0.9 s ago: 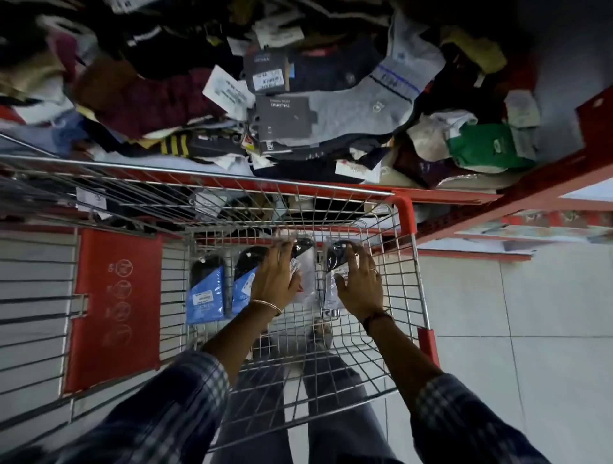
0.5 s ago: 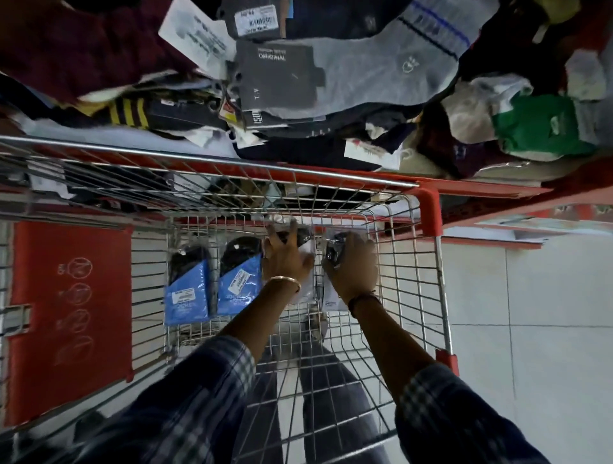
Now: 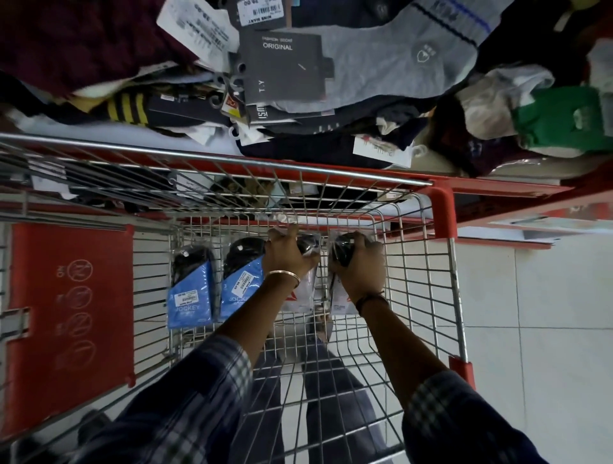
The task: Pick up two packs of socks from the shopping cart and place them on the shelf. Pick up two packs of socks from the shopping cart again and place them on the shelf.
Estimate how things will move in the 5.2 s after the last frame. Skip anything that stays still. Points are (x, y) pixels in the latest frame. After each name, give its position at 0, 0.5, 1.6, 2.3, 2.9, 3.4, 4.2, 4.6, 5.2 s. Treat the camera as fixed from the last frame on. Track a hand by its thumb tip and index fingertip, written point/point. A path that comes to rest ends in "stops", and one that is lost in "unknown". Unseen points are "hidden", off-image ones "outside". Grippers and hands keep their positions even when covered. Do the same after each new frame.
grey and black Reebok sock pack: (299, 274) (291, 289) hidden hidden hidden hidden hidden hidden hidden
grey and black Reebok sock pack: (347, 274) (365, 281) hidden hidden hidden hidden hidden hidden hidden
left hand: (318, 257)/(294, 228) (316, 263)/(277, 224) unknown
right hand: (330, 261)/(356, 236) (340, 265)/(379, 224) unknown

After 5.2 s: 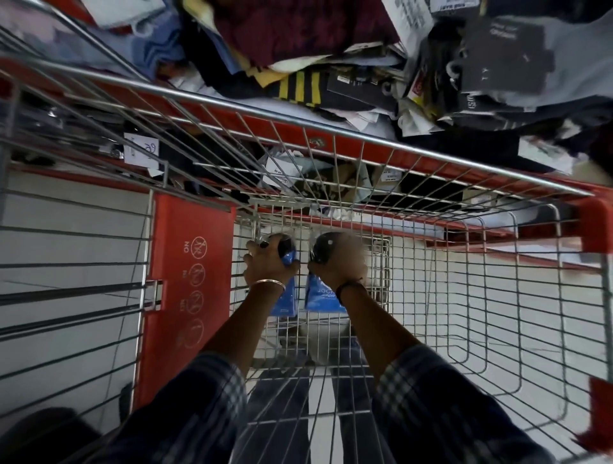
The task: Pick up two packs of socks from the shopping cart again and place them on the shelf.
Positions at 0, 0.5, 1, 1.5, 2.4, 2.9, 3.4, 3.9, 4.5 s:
blue and black Jockey sock pack: (281, 276) (288, 278) (344, 135) hidden hidden hidden hidden hidden hidden
blue and black Jockey sock pack: (327, 273) (361, 281) outside hidden hidden hidden hidden hidden hidden
left hand: (297, 264)/(280, 237) (316, 266)/(285, 224) unknown
right hand: (308, 266)/(342, 240) (329, 275)/(384, 238) (561, 106)/outside unknown

